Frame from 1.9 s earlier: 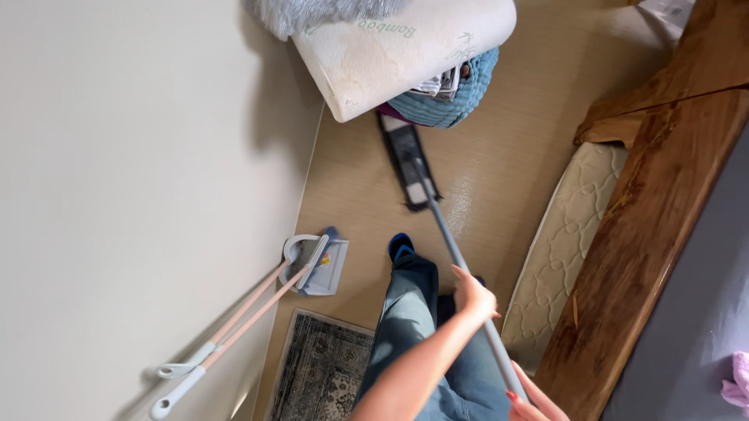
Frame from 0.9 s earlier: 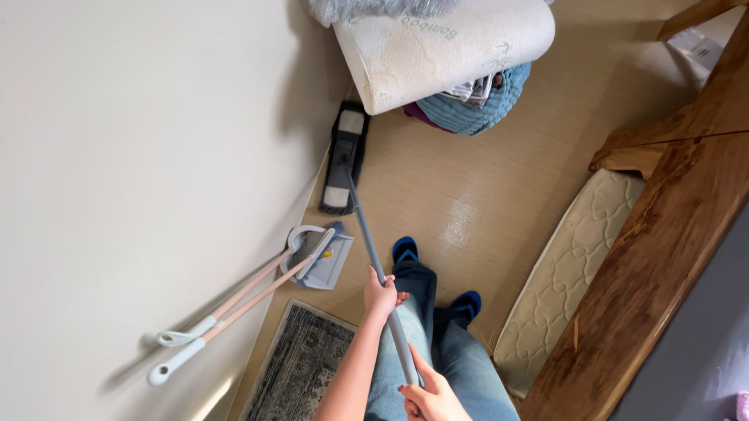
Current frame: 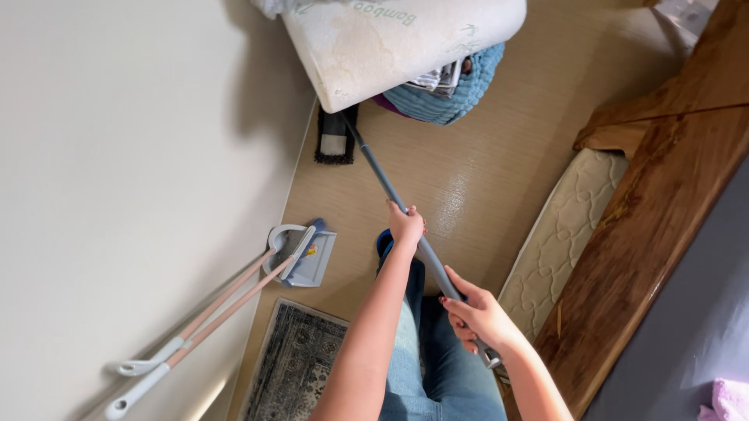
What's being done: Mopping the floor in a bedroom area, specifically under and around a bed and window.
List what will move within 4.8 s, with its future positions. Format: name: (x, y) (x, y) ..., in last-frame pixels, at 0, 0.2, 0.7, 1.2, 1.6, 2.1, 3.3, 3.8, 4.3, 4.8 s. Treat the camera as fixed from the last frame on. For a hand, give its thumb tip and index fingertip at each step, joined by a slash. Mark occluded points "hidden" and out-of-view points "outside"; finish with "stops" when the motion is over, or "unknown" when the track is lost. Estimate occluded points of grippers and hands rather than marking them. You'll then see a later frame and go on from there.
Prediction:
flat mop with gray handle: (384, 181) (386, 191) (487, 238) (626, 245) (610, 142) (660, 83) outside outside outside outside
left hand: (411, 211)/(384, 200) (413, 225)/(394, 213) (514, 291)/(481, 272) (636, 299)/(602, 276) (579, 197)/(562, 187) (655, 163)/(625, 148) (708, 72)/(674, 75) outside/(748, 13) outside outside
right hand: (444, 304)/(443, 267) (445, 327)/(447, 286) (601, 409)/(579, 379) outside/(671, 396) (682, 289)/(661, 262) outside/(717, 242) outside outside outside outside

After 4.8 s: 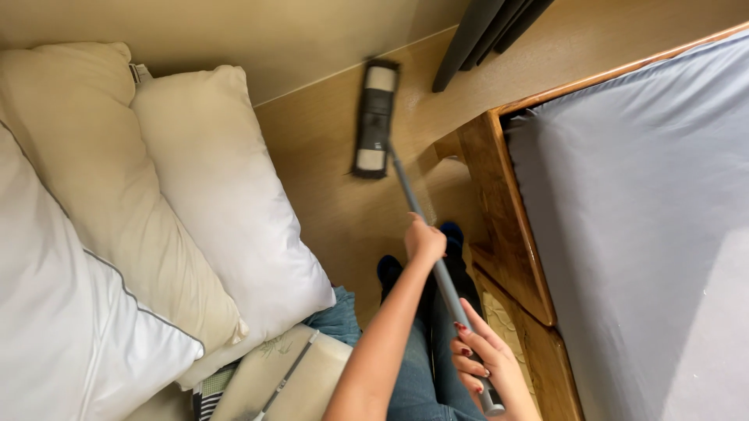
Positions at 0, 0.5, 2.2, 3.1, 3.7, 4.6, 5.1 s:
flat mop with gray handle: (406, 189) (366, 208) (339, 157) (464, 77) (345, 110) (412, 92) (325, 110)
left hand: (429, 230)/(404, 212) (389, 243)/(382, 235) (364, 198)/(363, 194) (469, 136)/(469, 137) (378, 168)/(379, 166) (433, 150)/(435, 154) (354, 165)/(356, 166)
right hand: (463, 334)/(459, 302) (406, 360)/(412, 317) (391, 309)/(385, 271) (463, 209)/(481, 181) (455, 215)/(445, 171) (487, 231)/(489, 195) (411, 207)/(406, 188)

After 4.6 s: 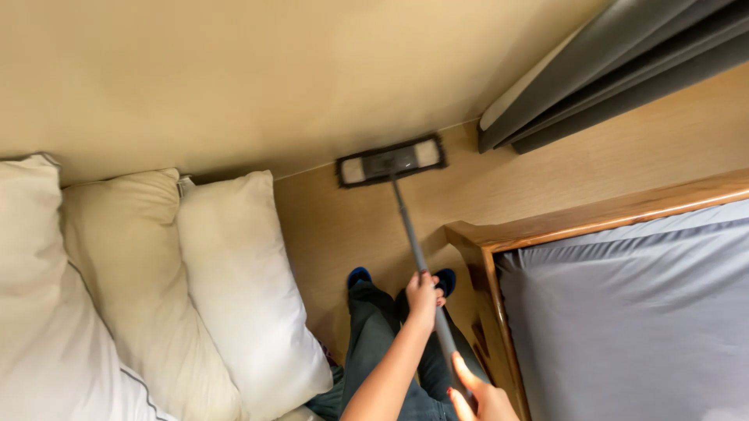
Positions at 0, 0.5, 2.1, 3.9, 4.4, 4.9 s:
flat mop with gray handle: (408, 228) (330, 241) (388, 278) (514, 183) (555, 180) (634, 161)
left hand: (427, 272)/(429, 274) (356, 273)/(358, 274) (402, 328)/(401, 322) (473, 221)/(474, 204) (505, 208)/(504, 197) (554, 206)/(558, 182)
right hand: (455, 388)/(462, 353) (384, 373)/(386, 343) outside/(424, 420) unknown

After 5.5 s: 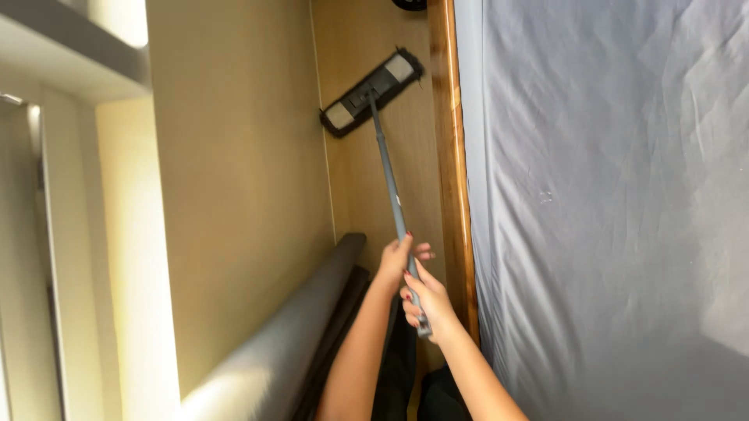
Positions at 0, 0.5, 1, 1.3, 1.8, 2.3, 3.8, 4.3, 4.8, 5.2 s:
flat mop with gray handle: (389, 175) (387, 190) (375, 159) (365, 77) (362, 29) outside outside outside outside outside
left hand: (408, 234)/(414, 239) (412, 280)/(403, 268) (400, 235)/(395, 225) (390, 150)/(388, 147) (392, 113)/(388, 113) (348, 89)/(348, 90) outside outside outside outside
right hand: (408, 277)/(409, 254) (404, 344)/(405, 320) (382, 285)/(388, 262) (372, 171)/(378, 156) (378, 133)/(385, 121) (321, 109)/(332, 102) outside outside outside outside

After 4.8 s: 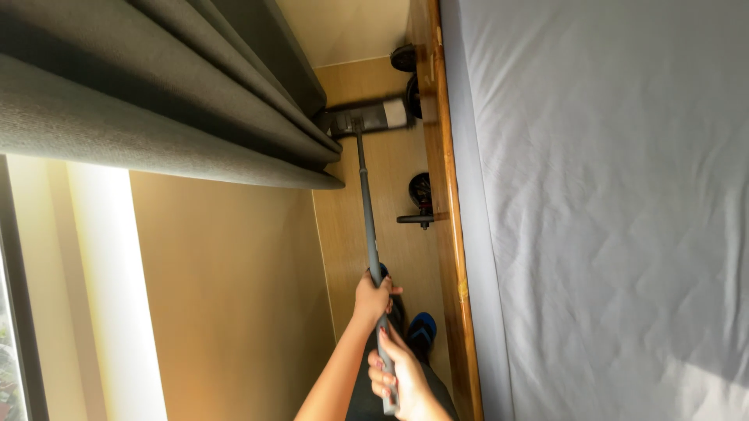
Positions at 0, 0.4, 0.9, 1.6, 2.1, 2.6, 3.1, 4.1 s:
flat mop with gray handle: (366, 199) (370, 210) (352, 134) (363, 132) (373, 194) (384, 258) (373, 218) (343, 111)
left hand: (388, 278)/(384, 278) (393, 280)/(391, 279) (370, 197)/(368, 195) (386, 200)/(382, 196) (400, 260)/(399, 260) (417, 327)/(416, 323) (405, 284)/(404, 285) (367, 182)/(363, 179)
right hand: (385, 334)/(378, 315) (394, 335)/(384, 318) (364, 230)/(357, 224) (388, 233)/(377, 226) (409, 312)/(399, 309) (426, 384)/(414, 370) (411, 339)/(405, 321) (363, 214)/(354, 212)

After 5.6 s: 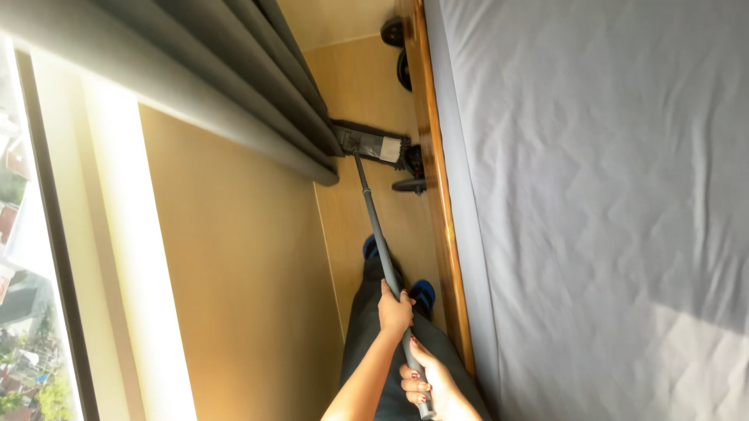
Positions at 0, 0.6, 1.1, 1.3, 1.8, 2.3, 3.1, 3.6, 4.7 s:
flat mop with gray handle: (372, 213) (391, 298) (374, 349) (369, 352) outside outside (397, 397) outside outside
left hand: (405, 294)/(382, 279) (434, 381)/(412, 365) outside/(388, 408) (383, 403)/(381, 392) outside outside outside outside outside
right hand: (418, 382)/(408, 371) outside outside outside outside outside outside outside outside

